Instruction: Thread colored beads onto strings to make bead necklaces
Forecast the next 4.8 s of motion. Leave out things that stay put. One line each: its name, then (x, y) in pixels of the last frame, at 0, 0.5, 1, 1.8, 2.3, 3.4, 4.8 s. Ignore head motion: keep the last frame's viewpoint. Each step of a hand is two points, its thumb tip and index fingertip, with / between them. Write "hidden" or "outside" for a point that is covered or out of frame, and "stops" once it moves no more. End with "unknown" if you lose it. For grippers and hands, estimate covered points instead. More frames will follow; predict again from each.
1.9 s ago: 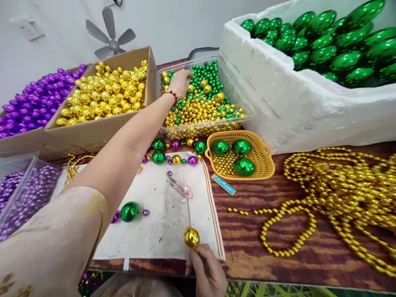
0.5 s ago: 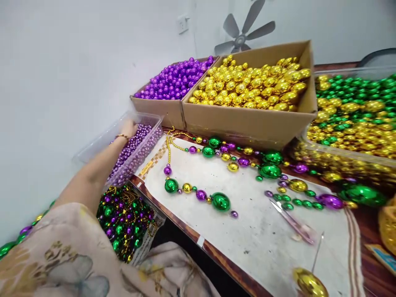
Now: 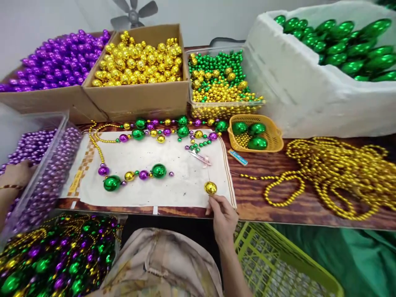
long beading needle: (209, 175) (206, 176) (205, 177) (207, 176) (204, 179) (199, 183) (204, 176)
large gold bead: (211, 188) (209, 189) (208, 190) (210, 189) (207, 195) (204, 203) (202, 189)
small green bead: hidden hidden hidden hidden (200, 160) (196, 161) (205, 181)
handful of small light purple beads: hidden hidden (193, 137) (189, 141) (187, 144) stops
right hand: (211, 197)/(209, 198) (211, 199)/(208, 200) (212, 200)/(208, 201) (213, 200)/(209, 201) (210, 206)/(208, 207) (208, 215)/(205, 217) (200, 200)/(199, 202)

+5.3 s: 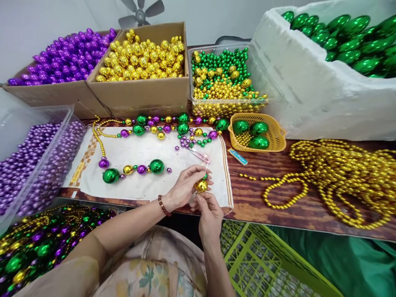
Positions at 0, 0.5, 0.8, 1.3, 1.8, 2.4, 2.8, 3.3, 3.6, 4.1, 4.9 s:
long beading needle: (206, 169) (214, 166) (212, 164) (212, 161) (205, 163) (186, 174) (188, 174) (192, 175) (193, 181) (188, 174) (189, 174)
large gold bead: (202, 186) (205, 184) (204, 183) (205, 181) (202, 182) (190, 197) (191, 196) (192, 192) (193, 194) (191, 191) (190, 188)
small green bead: (205, 177) (208, 176) (207, 175) (207, 174) (203, 174) (188, 187) (190, 186) (192, 183) (193, 186) (189, 181) (189, 179)
large purple bead: hidden hidden hidden hidden (162, 134) (179, 146) (182, 149) (191, 160) (193, 166) (185, 157) (186, 157)
left hand: (210, 172)/(208, 173) (194, 168)/(197, 158) (132, 127)/(135, 125) (155, 124)/(152, 123) (160, 132)/(163, 127) (177, 141)/(181, 141) (180, 142)/(183, 144) (193, 161)/(197, 151) (199, 172)/(202, 155) (188, 158)/(190, 148) (198, 163)/(193, 148)
right hand: (198, 194)/(197, 198) (199, 190)/(200, 193) (199, 189)/(200, 193) (200, 187)/(201, 193) (199, 190)/(199, 195) (192, 205)/(190, 212) (193, 205)/(192, 211) (193, 200)/(190, 205) (194, 200)/(191, 208) (193, 199)/(189, 203) (192, 196)/(188, 202)

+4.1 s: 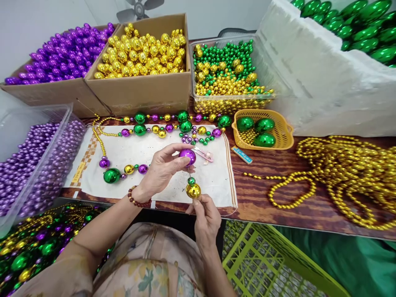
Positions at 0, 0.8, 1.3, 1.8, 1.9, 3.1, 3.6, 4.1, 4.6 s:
long beading needle: (190, 173) (191, 173) (185, 163) (195, 169) (197, 170) (213, 150) (195, 151) (196, 150) (200, 162)
large gold bead: (193, 191) (193, 188) (187, 180) (193, 185) (195, 185) (210, 180) (202, 182) (203, 181) (201, 176)
small green bead: (191, 181) (191, 179) (186, 170) (194, 175) (196, 176) (212, 171) (200, 172) (201, 171) (200, 167)
large purple bead: (187, 157) (188, 157) (184, 146) (199, 153) (200, 157) (213, 161) (197, 159) (198, 159) (198, 154)
small gold bead: hidden hidden hidden hidden hidden (206, 128) (193, 138) (196, 140) (199, 144)
left hand: (191, 158)/(193, 147) (202, 164)/(196, 147) (191, 144)/(190, 138) (198, 154)/(204, 140) (205, 162)/(207, 145) (201, 131)/(205, 132) (195, 131)/(195, 136) (197, 134)/(196, 137) (200, 139)/(203, 141)
right hand: (196, 199)/(192, 203) (194, 196)/(191, 202) (190, 191)/(186, 195) (194, 192)/(190, 196) (196, 192)/(192, 196) (215, 189)/(211, 192) (208, 191)/(205, 196) (207, 190)/(205, 194) (205, 183)/(202, 188)

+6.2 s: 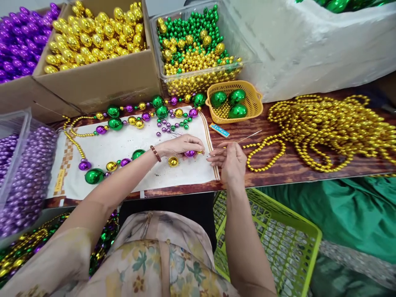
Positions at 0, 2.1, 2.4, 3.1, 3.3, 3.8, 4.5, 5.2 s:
long beading needle: (247, 138) hidden hidden (236, 153) (208, 157) (188, 156) (194, 163) (194, 145)
large purple bead: (190, 153) hidden (177, 163) stops
small gold bead: (200, 152) hidden (189, 162) stops
large green bead: (218, 99) (218, 99) (223, 96) (216, 116) (188, 127) (176, 128) (188, 146) (199, 157)
partly strung multicolored bead necklace: (111, 167) (103, 176) (110, 170) stops
left hand: (207, 151)/(203, 155) (188, 166)/(186, 163) (220, 103)/(216, 103) (221, 108)/(223, 100) (184, 114)/(196, 117) (165, 117)/(180, 121) (182, 136)/(193, 133) (160, 134)/(163, 134)

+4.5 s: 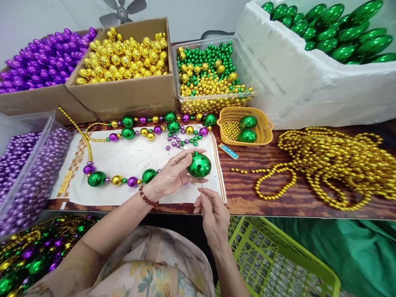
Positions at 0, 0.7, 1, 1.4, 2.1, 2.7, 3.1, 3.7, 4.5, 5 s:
long beading needle: (202, 183) (203, 164) (197, 166) (198, 164) (196, 164) (200, 163) hidden hidden (210, 149) (199, 147)
large green bead: (199, 166) (207, 177) (203, 180) (207, 183) (206, 183) (207, 180) (206, 171) (201, 168) (196, 162) (196, 162)
small light purple bead: hidden hidden (184, 144) (188, 147) (192, 146) (197, 152) (199, 162) (195, 165) (189, 170) (189, 170)
left hand: (196, 157)/(205, 154) (169, 147)/(172, 148) (184, 141)/(189, 141) (189, 142)/(195, 144) (192, 141)/(192, 145) (200, 149)/(201, 147) (202, 146)/(203, 148) (206, 137)/(204, 146) (158, 55)/(152, 55) (162, 51)/(162, 43)
right hand: (202, 194)/(196, 190) (208, 190)/(205, 193) (207, 194)/(203, 196) (212, 199)/(208, 199) (210, 201)/(205, 200) (211, 195)/(206, 196) (214, 180)/(209, 180) (200, 160)/(196, 159) (205, 159)/(200, 166) (200, 161)/(196, 160)

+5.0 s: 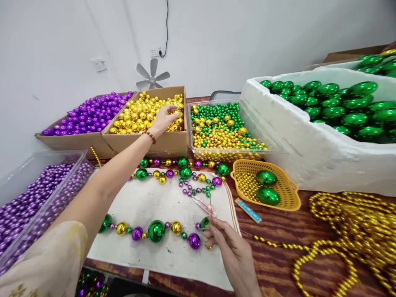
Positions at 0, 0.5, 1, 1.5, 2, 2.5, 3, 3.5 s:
long beading needle: (211, 206) (202, 197) (201, 198) (200, 198) (203, 183) (228, 200) (218, 199) (201, 199)
large gold bead: (177, 113) (192, 168) (193, 170) (193, 171) (206, 196) (231, 217) (221, 216) (210, 216)
small green bead: hidden hidden hidden hidden hidden hidden (208, 184) (187, 177)
left hand: (179, 115)/(180, 110) (189, 162)/(193, 166) (189, 164)/(193, 166) (191, 165)/(195, 166) (207, 194)/(212, 188) (202, 198)/(205, 202) (208, 188)/(211, 186) (188, 173)/(192, 174)
right hand: (212, 226)/(207, 221) (212, 229)/(205, 223) (210, 229)/(204, 225) (209, 229)/(203, 225) (209, 219)/(204, 217) (227, 229)/(226, 231) (222, 230)/(218, 229) (215, 232)/(209, 227)

